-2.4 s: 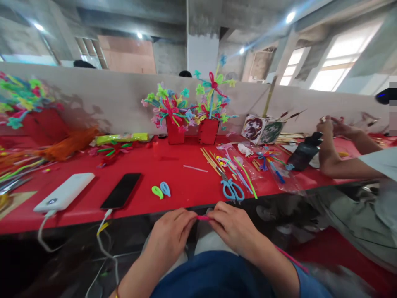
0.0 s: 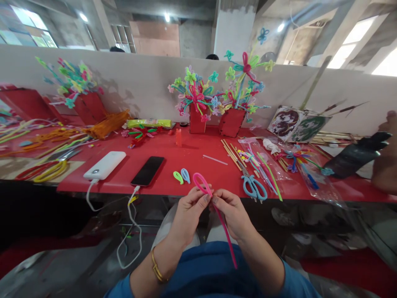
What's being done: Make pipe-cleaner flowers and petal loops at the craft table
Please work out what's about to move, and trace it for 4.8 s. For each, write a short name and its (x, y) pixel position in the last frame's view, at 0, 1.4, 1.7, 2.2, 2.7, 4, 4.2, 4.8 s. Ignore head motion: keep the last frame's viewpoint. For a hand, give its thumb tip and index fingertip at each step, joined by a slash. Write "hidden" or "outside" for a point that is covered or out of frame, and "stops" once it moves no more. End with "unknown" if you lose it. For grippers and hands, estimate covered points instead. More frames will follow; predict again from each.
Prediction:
hot pink pipe cleaner: (205, 188) (204, 196) (211, 203) (207, 205) (209, 209) (198, 185) (200, 187) (201, 192)
left hand: (210, 195)/(213, 191) (214, 210)/(213, 210) (214, 216)/(211, 216) (210, 214)/(210, 209) (212, 220)/(214, 225) (209, 194)/(209, 192) (210, 197)/(211, 197) (211, 202)/(211, 203)

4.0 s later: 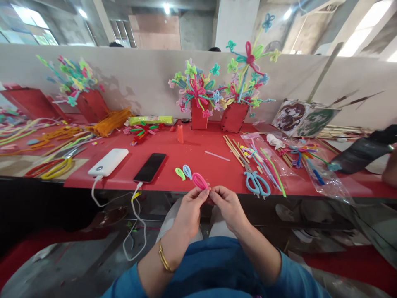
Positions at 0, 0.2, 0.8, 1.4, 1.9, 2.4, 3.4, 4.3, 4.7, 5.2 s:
hot pink pipe cleaner: (200, 181) (202, 183) (202, 188) (202, 191) (198, 189) (200, 192) (197, 187) stops
left hand: (210, 190)/(211, 188) (212, 193)/(212, 193) (213, 198)/(213, 199) (214, 200)/(214, 203) (209, 195)/(208, 195) (213, 198)/(213, 198) (210, 190)/(208, 192) (211, 190)/(209, 192) stops
right hand: (210, 192)/(210, 197) (212, 192)/(214, 199) (213, 198)/(215, 204) (215, 201)/(216, 208) (215, 199)/(211, 201) (217, 197)/(215, 201) (215, 200)/(209, 198) (216, 193)/(214, 197) (216, 195)/(215, 199) (216, 194)/(212, 193)

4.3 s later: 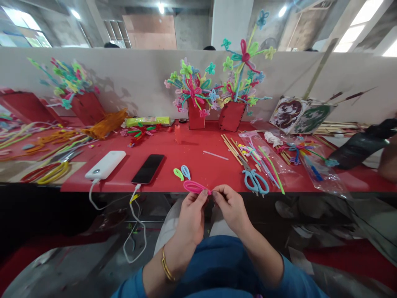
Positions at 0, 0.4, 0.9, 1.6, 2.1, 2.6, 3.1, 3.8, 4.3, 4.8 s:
hot pink pipe cleaner: (195, 187) (197, 189) (196, 188) (195, 185) (199, 186) (200, 187) (200, 184) (211, 194) (213, 195) (215, 197)
left hand: (208, 190)/(207, 192) (211, 192)/(211, 191) (210, 192)/(209, 191) (209, 189)/(208, 191) (211, 190)/(209, 191) (213, 190)/(211, 191) (211, 190)/(212, 194) (209, 198)/(210, 205) (211, 200)/(211, 203) (213, 202)/(214, 208)
right hand: (214, 192)/(212, 196) (214, 195)/(213, 199) (214, 193)/(210, 192) (212, 190)/(210, 197) (215, 195)/(209, 192) (215, 192)/(212, 195) (214, 187)/(214, 193) (215, 187)/(214, 198) (215, 185)/(215, 193) (214, 183)/(215, 196)

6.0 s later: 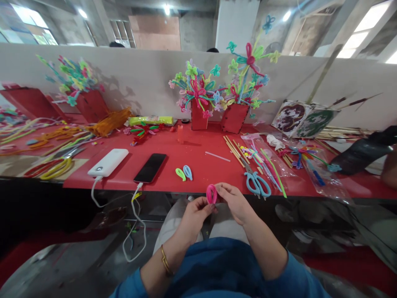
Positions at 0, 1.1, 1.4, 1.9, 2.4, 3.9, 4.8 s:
hot pink pipe cleaner: (212, 195) (197, 186) (191, 186) (187, 173) (188, 169) stops
long lime green pipe cleaner: (277, 174) (277, 174) (277, 174) (277, 174) (277, 174) (325, 201) (283, 165)
left hand: (216, 204)/(216, 207) (202, 195)/(200, 196) (196, 194)/(196, 197) (189, 204)/(190, 204) (198, 204)/(198, 204) (219, 210)/(218, 212) (216, 210)/(215, 210)
right hand: (216, 189)/(214, 194) (204, 196)/(202, 198) (197, 195)/(199, 201) (191, 175)/(192, 179) (241, 176)/(239, 176) (366, 240)/(363, 244) (281, 185)/(282, 187)

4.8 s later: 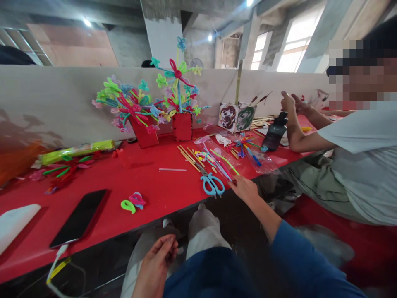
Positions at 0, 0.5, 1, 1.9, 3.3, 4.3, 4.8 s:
long lime green pipe cleaner: (228, 163) (234, 171) (231, 171) stops
lavender pipe cleaner: (218, 166) (218, 166) (218, 166) (238, 174) (221, 164) (258, 189) (255, 194)
long light blue pipe cleaner: (212, 159) (212, 159) (212, 159) (212, 159) (228, 169) (231, 176) (229, 176)
left hand: (172, 239)/(172, 239) (213, 226)/(217, 224) (234, 194)/(233, 183) (232, 192)/(229, 182) (238, 185)/(241, 185) (246, 197)/(241, 191) (237, 193)/(234, 191)
right hand: (231, 182)/(234, 182) (245, 188)/(247, 191) (242, 180)/(243, 182) (261, 192)/(259, 194) (237, 174)/(236, 177) (293, 209)/(290, 212) unknown

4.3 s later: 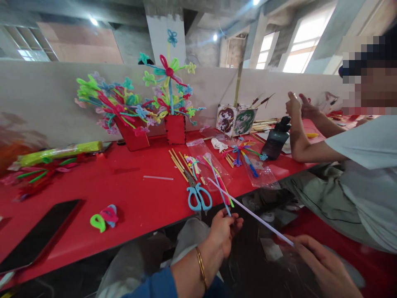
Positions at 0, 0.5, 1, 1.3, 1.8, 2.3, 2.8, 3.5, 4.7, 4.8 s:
lavender pipe cleaner: (250, 212) (243, 221) (235, 232) (164, 267) outside outside outside outside outside outside
left hand: (236, 219)/(231, 210) (227, 212)/(223, 210) (209, 230)/(211, 219) (148, 223)/(157, 216) (90, 291)/(108, 275) (79, 297)/(93, 289) outside/(96, 287) (84, 292)/(102, 280) (117, 296)/(128, 297) (112, 290)/(124, 286)

